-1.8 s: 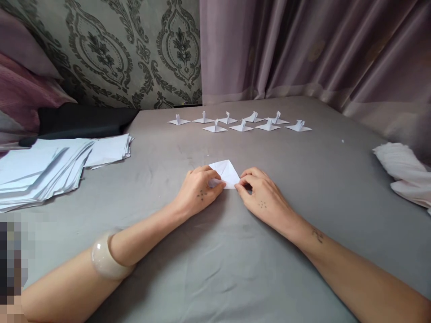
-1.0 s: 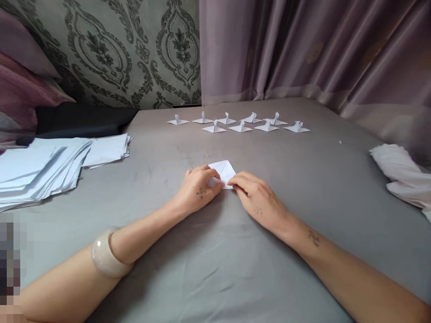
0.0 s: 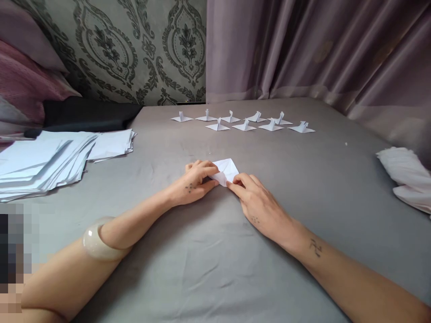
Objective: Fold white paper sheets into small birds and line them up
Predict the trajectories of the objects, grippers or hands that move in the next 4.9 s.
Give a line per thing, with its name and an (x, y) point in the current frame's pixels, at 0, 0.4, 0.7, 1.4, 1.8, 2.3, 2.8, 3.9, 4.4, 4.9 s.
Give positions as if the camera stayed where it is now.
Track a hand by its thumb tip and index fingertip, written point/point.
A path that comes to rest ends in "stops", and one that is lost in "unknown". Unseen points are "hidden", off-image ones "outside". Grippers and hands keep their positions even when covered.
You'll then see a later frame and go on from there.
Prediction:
left hand: (217, 180)/(222, 181) (222, 177)/(218, 164) (224, 186)/(228, 187) (225, 192)/(229, 193) (223, 193)/(234, 190) (221, 193)/(225, 197) (221, 188)/(225, 186) (224, 179)/(222, 175) (224, 180)/(222, 172) (216, 177)/(224, 176)
right hand: (241, 192)/(225, 189) (242, 193)/(226, 190) (246, 195)/(229, 194) (262, 196)/(249, 202) (254, 195)/(235, 190) (262, 191)/(246, 195) (237, 179)/(239, 181) (240, 184)/(243, 190) (247, 195)/(230, 194) (248, 195)/(229, 190)

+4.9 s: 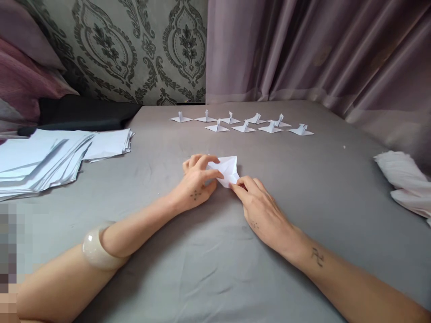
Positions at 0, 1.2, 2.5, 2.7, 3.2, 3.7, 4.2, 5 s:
left hand: (215, 179)/(223, 177) (234, 204)/(238, 189) (223, 186)/(225, 189) (218, 179)/(221, 172) (218, 189)/(219, 196) (225, 183)/(220, 190) (218, 188)/(218, 182) (217, 179)/(221, 162)
right hand: (247, 197)/(228, 192) (272, 190)/(260, 194) (235, 180)/(237, 181) (235, 183)/(233, 184) (246, 188)/(237, 191) (241, 186)/(240, 190) (248, 193)/(232, 194) (245, 197)/(228, 187)

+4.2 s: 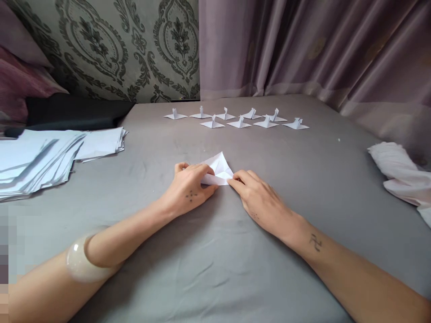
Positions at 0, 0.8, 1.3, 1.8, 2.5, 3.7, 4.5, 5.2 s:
folded white paper: (218, 170) (220, 169) (220, 170) (220, 169) (224, 170) (225, 165) (223, 168) (223, 169)
left hand: (214, 183)/(213, 178) (212, 175)/(216, 157) (214, 177)/(212, 184) (214, 176)/(221, 165) (222, 192)/(229, 187) (211, 177)/(215, 181) (220, 178)/(224, 176) (208, 177)/(219, 173)
right hand: (244, 188)/(228, 189) (240, 192)/(224, 182) (242, 194)/(224, 185) (243, 192)/(227, 185) (251, 196)/(237, 196) (246, 176)/(234, 178) (237, 182)/(238, 187) (245, 194)/(231, 193)

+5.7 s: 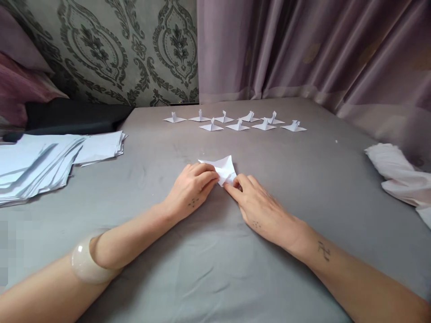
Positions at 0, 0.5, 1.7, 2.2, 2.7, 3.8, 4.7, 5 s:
folded white paper: (223, 170) (224, 170) (231, 173) (231, 173) (230, 173) (221, 162) (225, 164) (224, 162)
left hand: (216, 179)/(219, 179) (214, 183)/(223, 179) (227, 176)/(237, 176) (220, 187)/(232, 190) (219, 189)/(236, 190) (215, 163)/(214, 160) (215, 160)/(214, 157) (213, 160)/(211, 153)
right hand: (243, 197)/(224, 189) (245, 198)/(226, 194) (247, 200)/(226, 195) (249, 203)/(240, 208) unknown

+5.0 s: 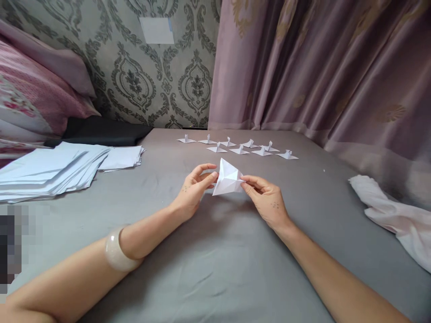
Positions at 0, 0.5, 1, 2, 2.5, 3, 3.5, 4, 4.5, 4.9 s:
folded white paper: (228, 178) (230, 178) (230, 183) (231, 185) (231, 191) (232, 196) (228, 205) (227, 202) (229, 195) (227, 193)
left hand: (219, 174)/(217, 170) (225, 182)/(225, 180) (226, 186)/(228, 183) (226, 185)/(226, 186) (229, 187)/(228, 188) (231, 191)/(229, 191) (228, 199)/(227, 201) (229, 195)/(227, 198) (231, 189)/(228, 192) (232, 188)/(226, 189)
right hand: (242, 184)/(240, 179) (241, 187)/(238, 181) (239, 188)/(235, 183) (240, 186)/(238, 186) (237, 188)/(235, 187) (236, 192)/(233, 192) (235, 200)/(234, 205) (236, 197)/(233, 201) (233, 192)/(231, 192) (232, 197)/(227, 190)

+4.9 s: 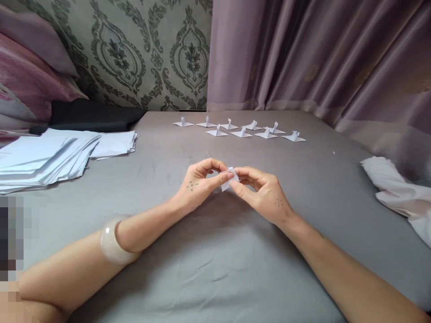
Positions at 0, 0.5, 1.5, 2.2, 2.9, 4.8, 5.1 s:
folded white paper: (228, 179) (231, 182) (237, 176) (238, 183) (235, 175) (226, 178) (226, 178)
left hand: (233, 174)/(226, 175) (234, 176)/(234, 176) (239, 181)/(238, 182) (244, 188)/(246, 194) (234, 179)/(231, 186) (223, 175)/(220, 180) (223, 175)/(218, 181)
right hand: (233, 183)/(228, 176) (235, 177)/(233, 176) (233, 178)/(227, 174) (243, 166)/(235, 176) (238, 172)/(233, 179) unknown

